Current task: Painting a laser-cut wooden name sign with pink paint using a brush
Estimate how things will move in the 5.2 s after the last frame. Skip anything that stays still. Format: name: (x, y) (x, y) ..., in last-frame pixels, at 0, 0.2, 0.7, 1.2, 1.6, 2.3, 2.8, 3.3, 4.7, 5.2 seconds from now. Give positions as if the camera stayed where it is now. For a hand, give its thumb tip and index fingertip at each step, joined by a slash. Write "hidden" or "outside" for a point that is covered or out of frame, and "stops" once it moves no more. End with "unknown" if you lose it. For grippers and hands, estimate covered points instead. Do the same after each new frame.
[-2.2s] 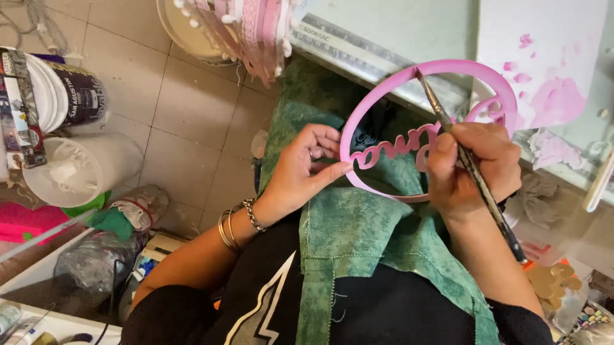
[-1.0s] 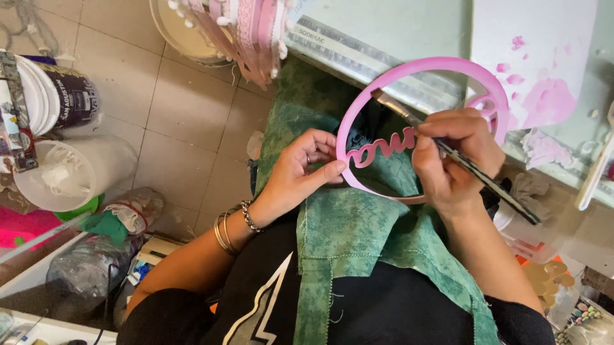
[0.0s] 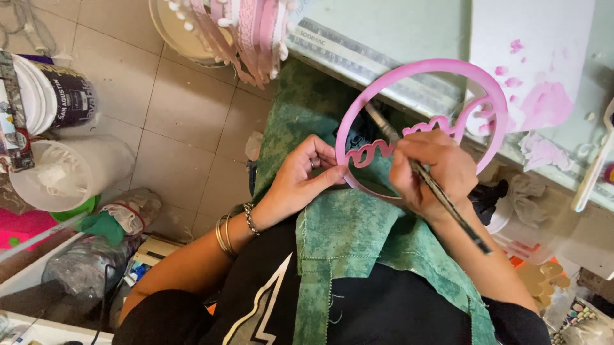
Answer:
pink round "Alma" name sign: (421, 130) (420, 130) (420, 130) (421, 131) (420, 131) (422, 130) (421, 128) (420, 128) (387, 130) (387, 179)
long dark flat paintbrush: (427, 177) (456, 167) (466, 163) (455, 161) (461, 161) (442, 172) (423, 182) (437, 213) (572, 163) outside
white palette board with pink paint: (529, 55) (529, 55) (529, 55) (529, 55) (529, 55) (529, 55) (529, 55) (529, 55) (529, 55) (570, 46)
left hand: (342, 169)/(335, 156) (344, 171)/(336, 161) (344, 172)/(335, 163) (344, 172)/(336, 156) (344, 172)/(335, 163) (343, 170)/(335, 155) (342, 168)/(335, 154) (341, 167)/(336, 152) (317, 158)/(314, 145) (305, 214)/(299, 172)
right hand: (392, 156)/(392, 159) (428, 139)/(430, 135) (435, 139)/(439, 133) (422, 133)/(425, 134) (427, 138)/(428, 133) (407, 143)/(408, 139) (382, 155)/(382, 155) (391, 181)/(388, 195) (538, 143)/(558, 151) (574, 104)/(612, 98)

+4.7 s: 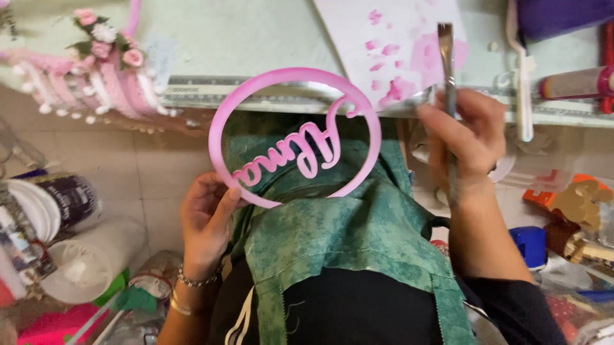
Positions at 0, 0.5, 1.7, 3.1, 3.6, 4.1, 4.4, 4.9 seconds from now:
pink round "Alma" name sign: (295, 140) (290, 193) (333, 137) (324, 134) (325, 135) (327, 134) (325, 134) (320, 135)
long dark flat paintbrush: (450, 115) (461, 67) (400, 180) (343, 174) (342, 188) (349, 184) (345, 188) (394, 187)
white palette board with pink paint: (395, 36) outside (420, 16) stops
left hand: (236, 192)/(231, 180) (217, 256)/(202, 218) (268, 186)/(270, 169) (274, 192)/(269, 175) (273, 192)/(269, 175) (273, 190)/(269, 174) (273, 190)/(269, 175) (268, 195)/(266, 181)
right hand: (418, 105)/(428, 109) (420, 63)/(440, 48) (372, 157)/(378, 146) (287, 161)/(298, 166) (292, 170)/(303, 180) (294, 178)/(307, 187) (295, 185)/(298, 185) (414, 208)/(358, 185)

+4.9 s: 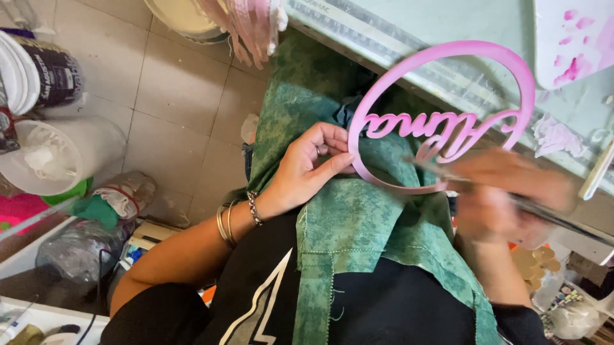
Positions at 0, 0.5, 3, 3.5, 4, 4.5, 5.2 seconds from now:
pink round "Alma" name sign: (441, 117) (467, 79) (475, 147) (479, 154) (475, 151) (473, 150) (472, 148)
long dark flat paintbrush: (508, 199) (611, 253) outside (499, 232) (482, 219) stops
left hand: (349, 158)/(350, 143) (356, 152)/(352, 134) (377, 168)/(384, 146) (385, 179)/(386, 155) (381, 175)/(376, 161) (382, 175)/(377, 161) (378, 172)/(376, 158)
right hand: (525, 227)/(461, 183) outside outside (459, 200)/(462, 192) (436, 186)/(440, 180) (442, 182)/(443, 176) (443, 190)/(441, 184)

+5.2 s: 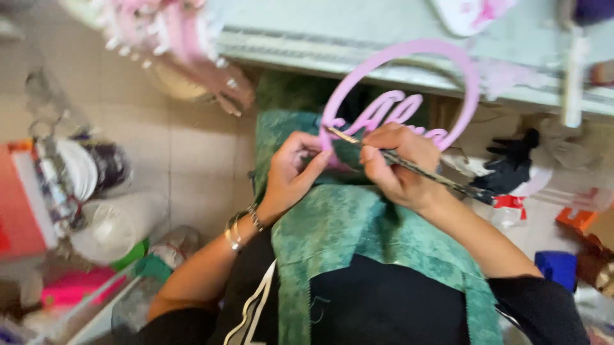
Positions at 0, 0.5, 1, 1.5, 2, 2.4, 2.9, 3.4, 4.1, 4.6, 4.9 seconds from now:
pink round "Alma" name sign: (400, 107) (391, 111) (393, 109) (395, 106) (397, 104) (394, 98) (388, 99) stops
long dark flat paintbrush: (410, 165) outside outside outside outside (441, 173) (398, 173) (408, 160) (402, 169) (407, 162) (396, 170)
right hand: (366, 147)/(364, 143) outside outside outside outside (412, 147)/(415, 157) (358, 152)/(375, 161) (374, 141)/(383, 151) (365, 149)/(368, 151) (362, 151)/(363, 150) (354, 153)/(351, 149)

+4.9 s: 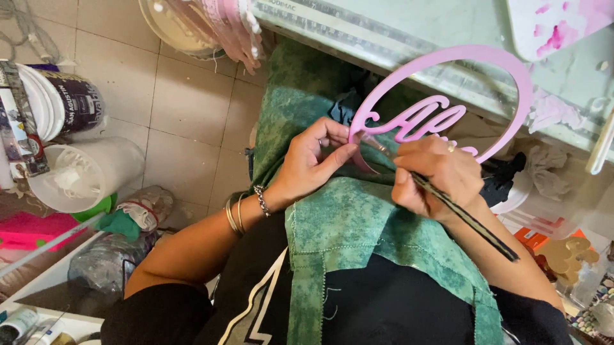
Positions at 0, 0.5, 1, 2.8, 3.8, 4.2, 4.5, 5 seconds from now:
long dark flat paintbrush: (438, 196) (456, 168) (453, 165) hidden (455, 168) (451, 167) (462, 168) (440, 170)
left hand: (357, 147)/(352, 134) (354, 147)/(352, 134) (354, 146)/(351, 134) (368, 167)/(373, 154) (359, 162)/(367, 159) (357, 163)/(359, 162) (357, 163)/(363, 162) (362, 163)/(361, 160)
right hand: (394, 167)/(391, 162) (409, 144)/(405, 139) (404, 149)/(403, 145) (579, 144)/(561, 142) (418, 148)/(417, 142) (416, 151)/(415, 143) (430, 149)/(424, 144) (399, 154)/(396, 155)

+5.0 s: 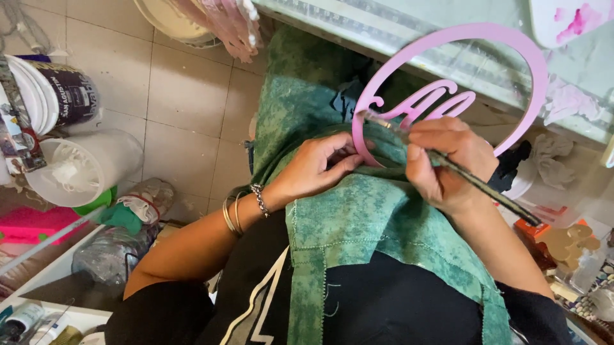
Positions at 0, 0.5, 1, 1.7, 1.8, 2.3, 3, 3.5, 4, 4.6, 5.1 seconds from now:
pink round "Alma" name sign: (449, 100) (450, 100) (456, 95) (459, 84) (461, 82) (443, 75) (441, 75) (446, 70) (436, 71) stops
long dark flat paintbrush: (451, 168) (477, 139) outside (602, 195) (594, 186) outside outside (597, 190) (445, 139) (444, 136) (424, 159)
left hand: (368, 159)/(366, 155) (363, 160)/(371, 153) (370, 155)/(378, 143) (379, 157)/(382, 139) (380, 159)/(381, 138) (364, 143)/(370, 126) (370, 147)/(365, 134) (359, 145)/(348, 138) (354, 146)/(343, 139) stops
right hand: (408, 150)/(403, 151) (461, 117)/(459, 123) outside outside/(599, 200) (608, 213)/(585, 193) outside outside (564, 146)/(537, 148) (408, 120)/(415, 106) (398, 116)/(404, 104) (386, 134)/(392, 127)

